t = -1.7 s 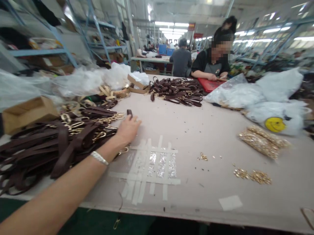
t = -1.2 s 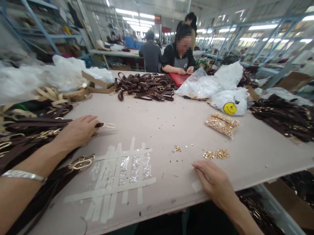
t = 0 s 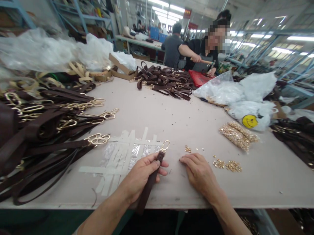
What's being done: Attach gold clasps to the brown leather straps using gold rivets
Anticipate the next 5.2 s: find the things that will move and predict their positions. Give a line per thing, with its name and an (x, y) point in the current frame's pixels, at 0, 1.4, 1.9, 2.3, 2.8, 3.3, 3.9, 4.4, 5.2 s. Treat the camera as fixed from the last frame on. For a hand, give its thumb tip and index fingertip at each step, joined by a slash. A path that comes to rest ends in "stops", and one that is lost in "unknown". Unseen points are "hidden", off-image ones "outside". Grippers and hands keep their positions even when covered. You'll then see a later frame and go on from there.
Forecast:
brown leather strap with gold clasp: (152, 179) hidden hidden hidden (174, 173) (174, 174) (180, 175) (167, 178) (174, 171)

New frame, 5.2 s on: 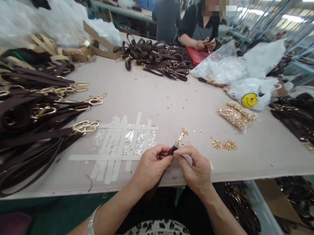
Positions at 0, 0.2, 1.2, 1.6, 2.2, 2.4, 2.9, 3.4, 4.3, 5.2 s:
brown leather strap with gold clasp: hidden hidden hidden hidden hidden (138, 169) (152, 171) (159, 163) (166, 165) (165, 160)
left hand: (174, 157)/(175, 154) (173, 157)/(176, 154) (95, 135)/(100, 128) unknown

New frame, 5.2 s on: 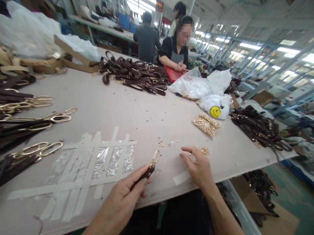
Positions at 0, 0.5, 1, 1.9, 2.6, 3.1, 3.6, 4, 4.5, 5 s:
brown leather strap with gold clasp: (143, 177) (147, 177) (149, 172) (148, 177) hidden hidden hidden hidden hidden hidden
brown leather strap with gold clasp: hidden hidden hidden hidden hidden hidden (53, 197) (126, 186) (139, 180) (140, 179)
small gold rivet: hidden hidden (159, 168) (153, 176) hidden hidden hidden hidden hidden hidden
left hand: (148, 177)/(150, 166) (150, 179)/(154, 170) (152, 175)/(154, 171) (147, 180)/(155, 176) (99, 173)/(105, 162) unknown
right hand: (182, 156)/(181, 151) (190, 146)/(185, 144) (162, 168)/(162, 167) (158, 177)/(158, 178) unknown

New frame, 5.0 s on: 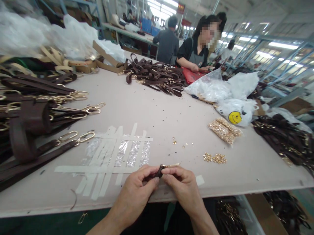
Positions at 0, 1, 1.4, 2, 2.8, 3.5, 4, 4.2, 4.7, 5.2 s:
brown leather strap with gold clasp: (157, 174) (157, 174) (157, 176) (159, 177) (165, 178) (165, 173) (163, 178) (167, 182) (227, 208) hidden
brown leather strap with gold clasp: (39, 162) (39, 162) (39, 162) (39, 162) (39, 162) (39, 162) (39, 162) (39, 162) (39, 162) (81, 161)
left hand: (158, 180)/(167, 170) (160, 179)/(167, 169) (159, 179)/(167, 171) (161, 180)/(167, 172) (172, 180)/(170, 168) (169, 177)/(171, 174) (165, 182)/(171, 181) (165, 189)/(172, 186) (97, 154)/(98, 144) unknown
right hand: (165, 176)/(163, 174) (168, 179)/(162, 174) (167, 178)/(164, 174) (167, 176)/(171, 177) (209, 162)/(206, 160) (174, 178)/(174, 175) (174, 179)/(173, 182) (172, 183)/(178, 174) (221, 196)/(221, 187) (211, 176)/(210, 170)

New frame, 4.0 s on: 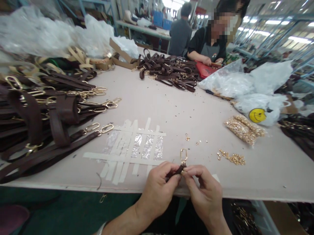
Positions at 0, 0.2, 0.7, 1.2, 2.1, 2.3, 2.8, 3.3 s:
brown leather strap with gold clasp: (177, 172) (181, 176) (245, 210) hidden hidden hidden hidden hidden
brown leather strap with gold clasp: (61, 153) (61, 153) (61, 153) (100, 153) (166, 153) (167, 158) (171, 164) (180, 165)
left hand: (179, 176)/(186, 176) (179, 182)/(186, 181) (117, 144)/(117, 135) unknown
right hand: (188, 174)/(188, 177) (186, 177)/(193, 170) (239, 197)/(239, 188) (228, 175)/(227, 169) (177, 159)/(176, 160) (174, 161)/(174, 161) (176, 165)/(178, 165) (200, 163)/(202, 161)

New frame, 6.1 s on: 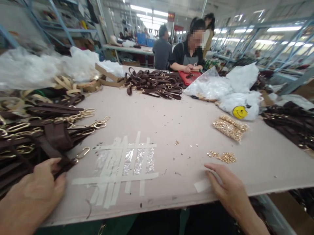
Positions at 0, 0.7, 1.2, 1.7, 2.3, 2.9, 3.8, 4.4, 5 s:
brown leather strap with gold clasp: (56, 172) (69, 178) (41, 196) (118, 187) (150, 176) (149, 172) (157, 180) (156, 173) (156, 178)
right hand: (211, 173)/(207, 168) (178, 147)/(177, 148) (182, 155)/(177, 151) (189, 153)/(183, 148) (194, 153)/(187, 150) (182, 164)/(180, 160) (172, 180)/(168, 176) (197, 159)/(196, 155) (208, 156)/(207, 154)

